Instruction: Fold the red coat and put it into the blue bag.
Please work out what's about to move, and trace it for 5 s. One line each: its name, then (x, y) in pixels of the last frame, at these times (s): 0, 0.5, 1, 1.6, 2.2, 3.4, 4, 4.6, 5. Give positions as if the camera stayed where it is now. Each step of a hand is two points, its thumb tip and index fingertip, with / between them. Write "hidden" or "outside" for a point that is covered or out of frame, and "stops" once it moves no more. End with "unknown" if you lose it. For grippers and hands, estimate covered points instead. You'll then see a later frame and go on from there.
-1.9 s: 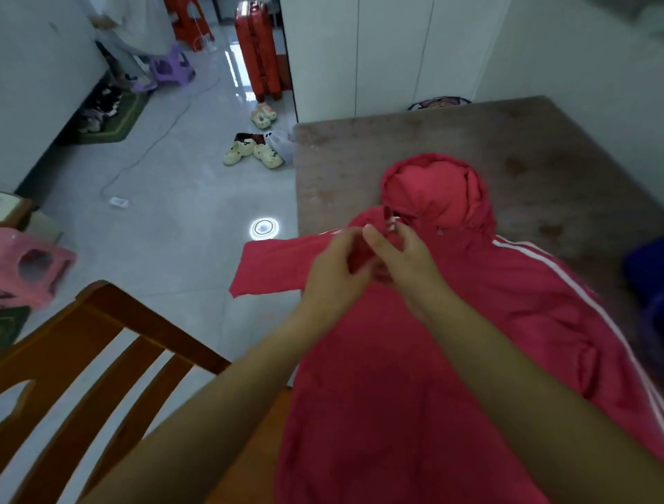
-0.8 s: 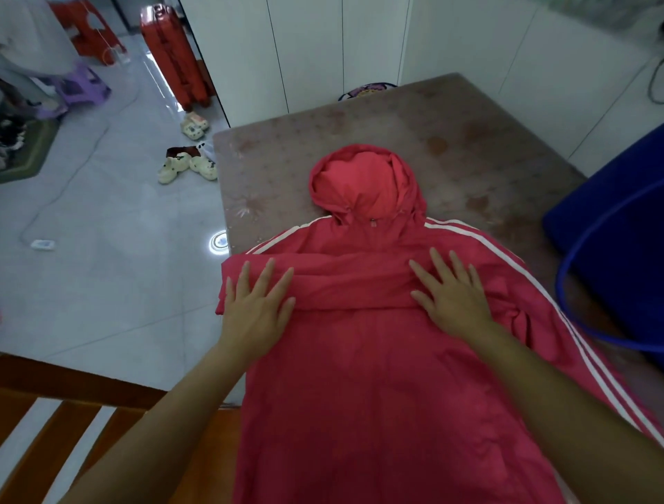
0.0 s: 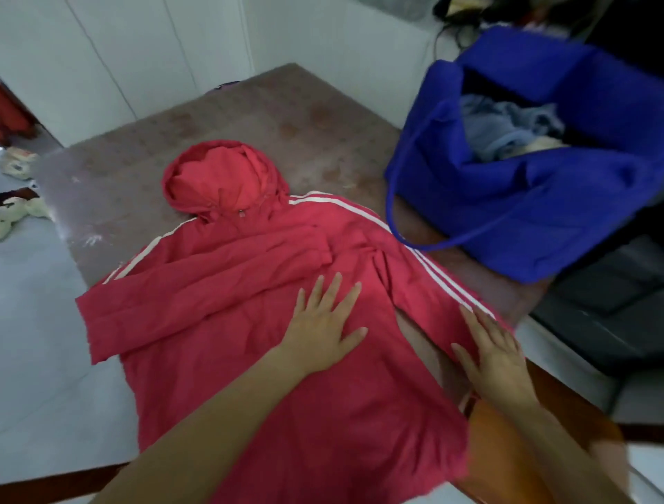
red hooded coat with white stripes: (280, 327) (292, 329) (286, 337) (279, 341) (284, 335) (290, 331) (290, 323) (279, 311) (285, 312)
left hand: (365, 329)/(357, 281) (420, 356)/(419, 299) (362, 289)/(381, 301) (315, 354)/(277, 321) (159, 341)/(164, 349) (211, 304)/(197, 291) (173, 197)/(151, 201) (167, 202)/(168, 197) (183, 184)/(178, 191)
right hand: (452, 344)/(463, 308) (495, 349)/(529, 310) (379, 299)/(389, 234) (322, 321)/(291, 272) (362, 269)/(350, 232) (290, 271)/(285, 238) (259, 162)/(271, 135) (284, 169)/(278, 146) (261, 164)/(271, 145)

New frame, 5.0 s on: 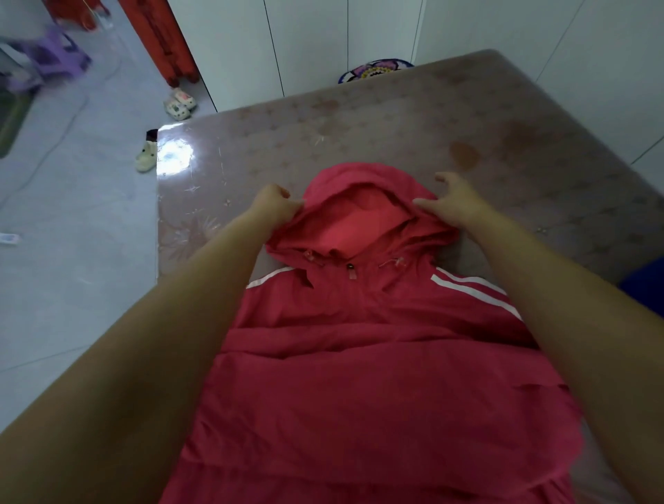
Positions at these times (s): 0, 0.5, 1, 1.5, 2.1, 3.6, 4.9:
red hooded coat with white stripes: (368, 390) (360, 429) (358, 453) (360, 437) (374, 473) outside outside
left hand: (304, 204)/(295, 210) (257, 260)/(260, 263) (288, 281)/(275, 255) (310, 303)/(277, 265) (301, 398)/(276, 325) outside outside/(188, 432)
right hand: (413, 202)/(436, 175) (475, 282)/(488, 199) (420, 283)/(452, 224) (425, 299)/(444, 262) (467, 434)/(470, 347) outside outside

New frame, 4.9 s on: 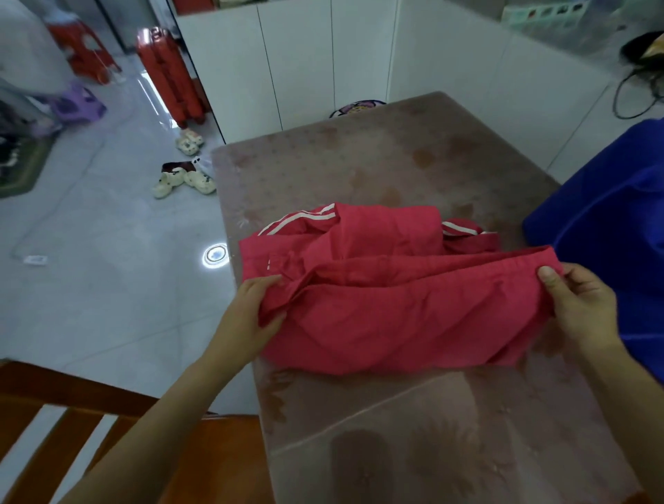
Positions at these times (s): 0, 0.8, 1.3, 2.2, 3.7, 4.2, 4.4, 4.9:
red hooded coat with white stripes: (394, 296) (378, 264) (374, 268) (372, 271) (438, 255) (437, 253) (435, 260) (437, 262)
left hand: (289, 315)/(284, 279) (266, 198)/(265, 210) (363, 249)/(361, 225) (284, 258)/(249, 244) (471, 231)/(463, 205) (447, 237)/(455, 206) (456, 249)/(456, 217) (424, 240)/(396, 207)
right hand: (546, 262)/(541, 264) (492, 195)/(498, 203) (393, 242)/(400, 210) (371, 220)/(378, 205) (475, 235)/(494, 216) (449, 246)/(451, 223) (449, 267)/(459, 243) (472, 241)/(508, 221)

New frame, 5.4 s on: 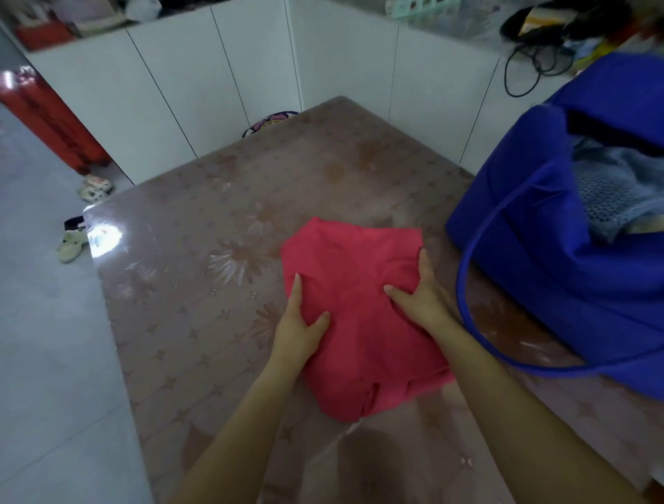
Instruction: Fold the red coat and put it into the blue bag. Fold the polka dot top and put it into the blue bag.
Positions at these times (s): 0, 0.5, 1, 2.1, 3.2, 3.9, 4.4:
red hooded coat with white stripes: (361, 314) (344, 344) outside (626, 210) (616, 201) outside outside
left hand: (333, 311)/(295, 271) (338, 348)/(273, 274) outside (595, 180)/(535, 161) outside/(644, 189) outside unknown
right hand: (385, 287)/(423, 251) (380, 347)/(351, 276) outside (597, 170)/(569, 157) (632, 181)/(651, 159) unknown

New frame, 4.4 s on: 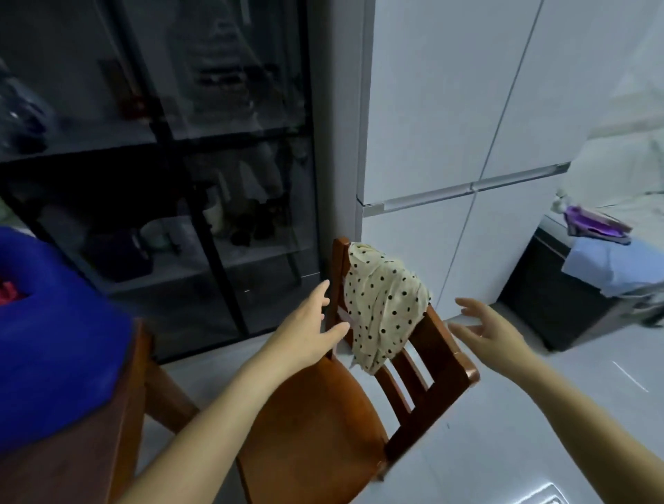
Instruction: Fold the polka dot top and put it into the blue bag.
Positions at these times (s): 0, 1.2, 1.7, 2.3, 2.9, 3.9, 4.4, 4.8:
cream polka dot top: (382, 303) (386, 296) (388, 286) (390, 291) (403, 290) (318, 326) (253, 373) (195, 491)
left hand: (351, 320)/(329, 272) (406, 263)/(402, 266) (392, 269)/(387, 272) (405, 310)/(393, 316) (425, 253)/(416, 245) (267, 253)/(268, 261) (188, 329)/(170, 364) outside
right hand: (447, 323)/(453, 301) (398, 269)/(396, 306) (413, 261)/(410, 264) (411, 266)/(409, 271) (444, 257)/(443, 262) (339, 255)/(334, 254) (298, 273)/(294, 273) (239, 308)/(222, 313)

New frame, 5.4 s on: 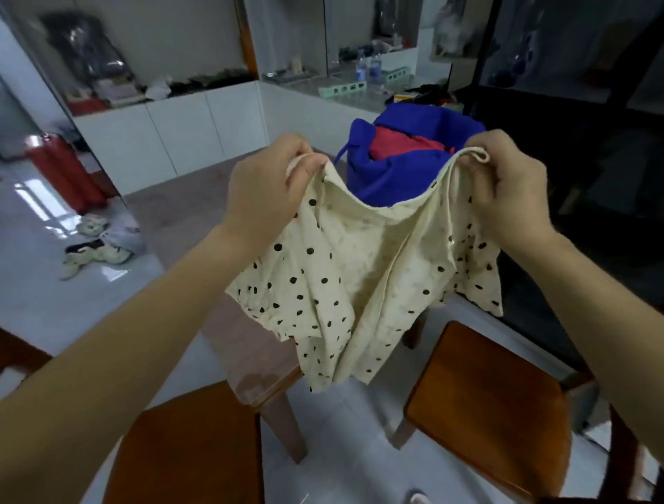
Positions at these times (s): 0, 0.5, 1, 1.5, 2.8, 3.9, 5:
cream polka dot top: (363, 265) (293, 219) (277, 247) (274, 253) (262, 259) (263, 261) (250, 239)
left hand: (317, 148)/(305, 161) (223, 70)/(210, 80) (213, 180)/(206, 188) (209, 237)/(194, 235) (224, 301)/(207, 289) (268, 320)/(263, 313) (232, 279)/(233, 277)
right hand: (471, 152)/(463, 155) (302, 64)/(324, 69) (268, 167)/(278, 167) (245, 224)/(247, 226) (233, 227)/(237, 229) (275, 292)/(273, 293) (273, 251)/(265, 250)

